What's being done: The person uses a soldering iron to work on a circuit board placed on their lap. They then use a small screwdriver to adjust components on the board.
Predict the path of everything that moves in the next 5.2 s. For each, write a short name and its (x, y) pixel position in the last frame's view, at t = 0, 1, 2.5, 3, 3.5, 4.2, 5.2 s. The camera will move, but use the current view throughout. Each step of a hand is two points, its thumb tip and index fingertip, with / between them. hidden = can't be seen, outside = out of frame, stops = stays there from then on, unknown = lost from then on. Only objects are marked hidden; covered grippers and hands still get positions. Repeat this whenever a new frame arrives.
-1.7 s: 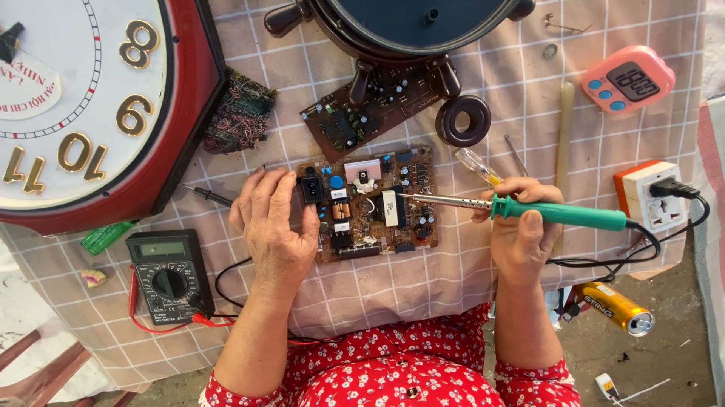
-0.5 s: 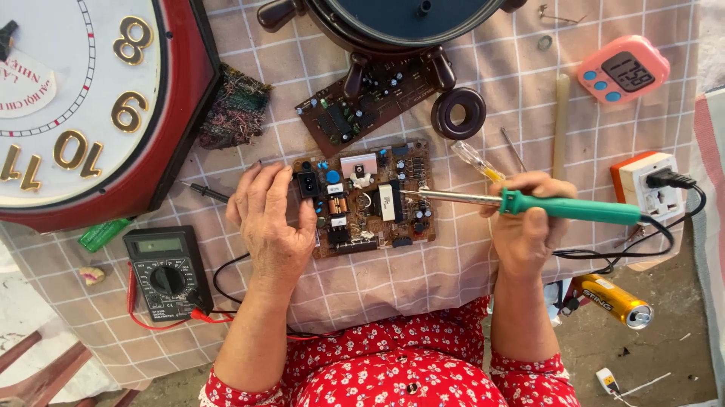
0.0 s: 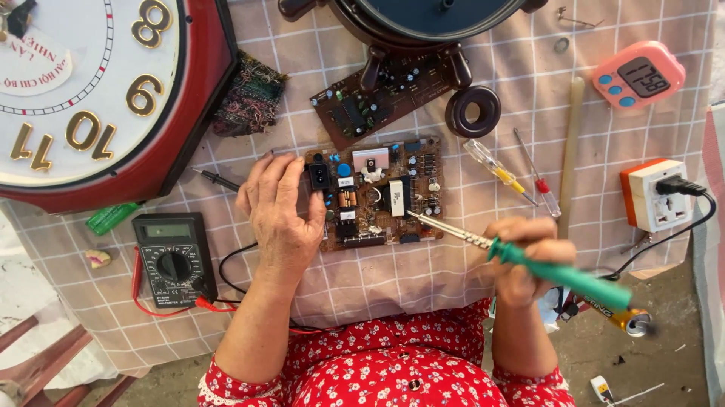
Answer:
green-handled soldering iron: (513, 256) (488, 303) (413, 299) (498, 196) (501, 180) (497, 176) (503, 168)
brown circuit board with white labels and heatsink: (376, 194) (377, 194) (371, 202) (365, 204) (372, 198) stops
right hand: (521, 269)/(535, 258) (489, 314)/(500, 311) (408, 306)/(408, 308) (513, 199)/(520, 193) (519, 179)/(519, 171) (513, 178)/(515, 170) (522, 172)/(528, 162)

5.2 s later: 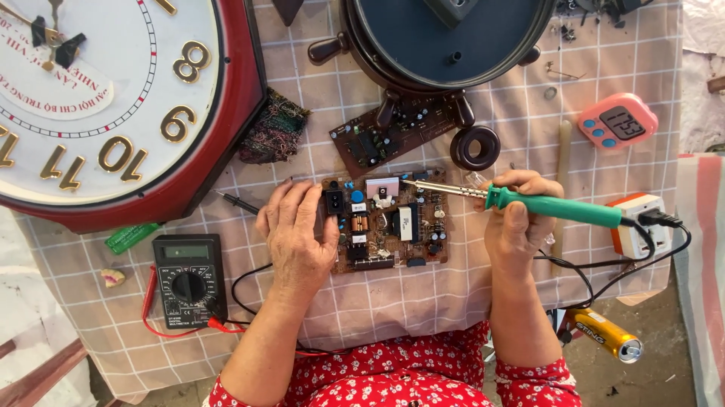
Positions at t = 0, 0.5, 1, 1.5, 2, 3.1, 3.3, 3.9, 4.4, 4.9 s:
green-handled soldering iron: (506, 199) (507, 197) (531, 188) (483, 210) (511, 208) (487, 165) (485, 166) (519, 168) (517, 180) (517, 184)
brown circuit board with white labels and heatsink: (386, 220) (388, 221) (388, 226) (387, 238) (387, 245) (398, 229) (399, 233) (399, 239) (402, 239) (405, 237)
left hand: (334, 213)/(320, 187) (335, 215)/(321, 188) (339, 217)/(321, 191) (332, 225)/(315, 199) (334, 230)/(322, 200) (344, 218)/(343, 195) (344, 218)/(342, 194) (345, 224)/(344, 199) stops
right hand: (524, 203)/(528, 194) (524, 201)/(527, 192) (555, 193)/(552, 183) (508, 206)/(505, 198) (538, 207)/(533, 194) (505, 162)/(499, 153) (503, 162)/(497, 154) (540, 160)/(531, 156) (538, 174)/(529, 167) (528, 181)/(524, 170)

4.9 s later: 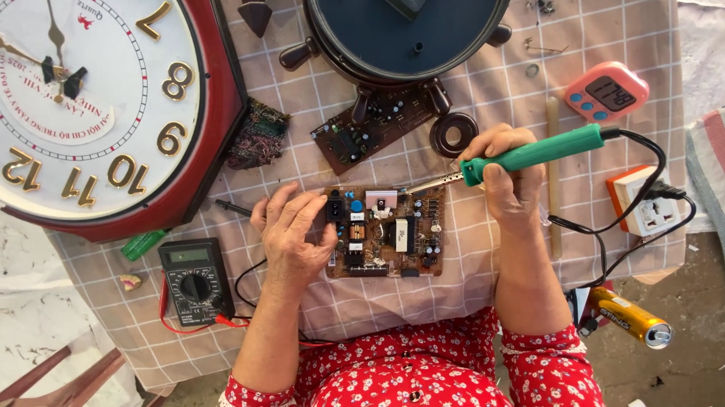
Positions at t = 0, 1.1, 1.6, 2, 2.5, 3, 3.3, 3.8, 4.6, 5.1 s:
green-handled soldering iron: (481, 171) (496, 168) (491, 166) (486, 161) (484, 165) (499, 163) (435, 189) (426, 195) (426, 196) (431, 190)
left hand: (329, 222)/(325, 200) (330, 220)/(326, 199) (331, 221)/(326, 199) (331, 221)/(325, 199) (329, 220)/(325, 198) (328, 221)/(323, 198) (326, 221)/(321, 199) (325, 221)/(320, 198) (324, 221)/(312, 193) (325, 219)/(308, 193)
right hand: (489, 167)/(488, 156) (513, 166)/(518, 151) (507, 159)/(508, 147) (502, 151)/(504, 142) (496, 163)/(503, 149) (518, 163)/(520, 151) (451, 198)/(447, 187) (439, 203)/(434, 192) (454, 201)/(447, 189) (459, 191)/(453, 178)

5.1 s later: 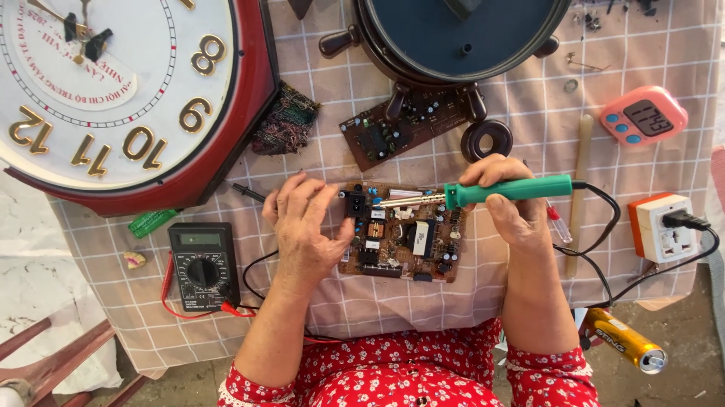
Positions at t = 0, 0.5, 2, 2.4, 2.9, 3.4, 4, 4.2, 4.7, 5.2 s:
green-handled soldering iron: (463, 196) (489, 198) (484, 205) (493, 215) (479, 226) (604, 221) (600, 157) stops
clear and yellow tester screwdriver: (525, 199) (525, 199) (525, 199) (525, 199) (525, 199) (525, 199) (525, 199) (525, 199) (508, 229) (490, 262)
brown circuit board with white labels and heatsink: (402, 232) (401, 230) (402, 230) (400, 230) (401, 229) (402, 234) (404, 240) (402, 242) (401, 247) (384, 277)
left hand: (348, 215)/(335, 187) (349, 215)/(335, 191) (349, 214)/(337, 190) (344, 210)/(335, 188) (348, 214)/(337, 190) (351, 215)/(337, 193) (350, 221)/(336, 197) (350, 221)/(336, 197) (347, 225)/(330, 197) (272, 295)/(279, 283)
right hand: (495, 200)/(487, 186) (523, 197)/(519, 187) (518, 213)/(508, 198) (527, 220)/(518, 210) (501, 247)/(500, 230) (631, 236)/(614, 220) (615, 241)/(593, 199) (543, 217)/(546, 191) (510, 208)/(512, 188) (508, 257)/(522, 248)

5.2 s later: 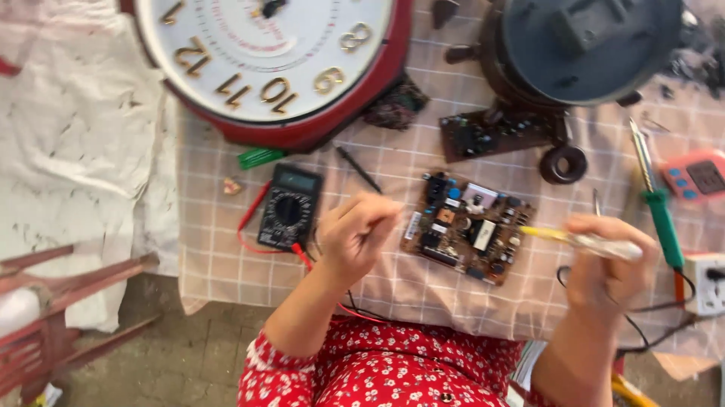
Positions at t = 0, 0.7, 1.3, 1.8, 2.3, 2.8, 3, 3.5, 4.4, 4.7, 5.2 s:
clear and yellow tester screwdriver: (572, 239) (454, 181) (449, 188) (441, 185) (436, 172) (438, 175) (439, 181) (449, 175) (444, 167) (461, 169) (459, 164)
brown circuit board with white labels and heatsink: (469, 228) (469, 228) (469, 228) (471, 224) (484, 221) (490, 225) stops
left hand: (393, 214)/(397, 209) (455, 189)/(458, 166) (468, 201)/(474, 181) (459, 193)/(463, 180) (460, 170)/(460, 154) (456, 183)/(449, 169) (468, 192)/(455, 172) (474, 187)/(466, 171) (472, 168)/(460, 158) (484, 174)/(484, 163) (477, 164)/(479, 155)
right hand: (586, 240)/(600, 235) (460, 186)/(458, 169) (449, 190)/(445, 166) (508, 234)/(506, 209) (511, 243)/(512, 226) (520, 248)/(516, 236) (521, 248)/(517, 237) (524, 245)/(518, 236) stops

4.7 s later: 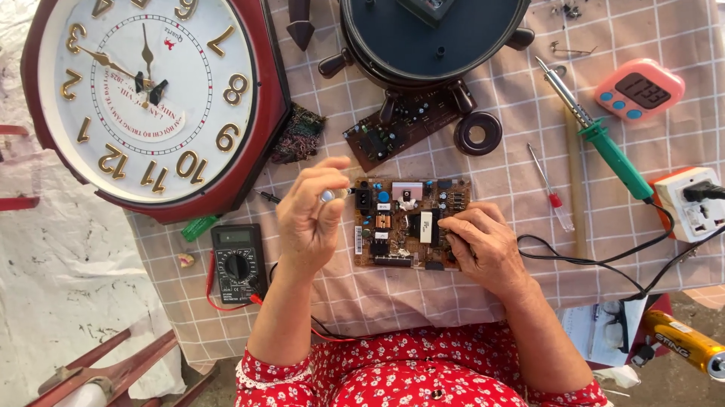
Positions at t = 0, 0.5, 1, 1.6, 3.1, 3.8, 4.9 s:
clear and yellow tester screwdriver: (336, 194) (333, 189) (336, 192) (327, 195) (346, 198) (341, 198) (380, 231)
left hand: (339, 202)/(348, 185) (327, 195)/(338, 179) (326, 199)/(345, 180) (338, 200)/(331, 189) (347, 202)/(355, 188) (347, 203)/(347, 190) (393, 239)/(384, 227)
right hand: (450, 233)/(442, 224) (449, 232)/(442, 223) (448, 232)/(441, 223) (449, 233)/(440, 225) (449, 234)/(443, 225) (475, 221)/(464, 214) (476, 226)/(465, 227)

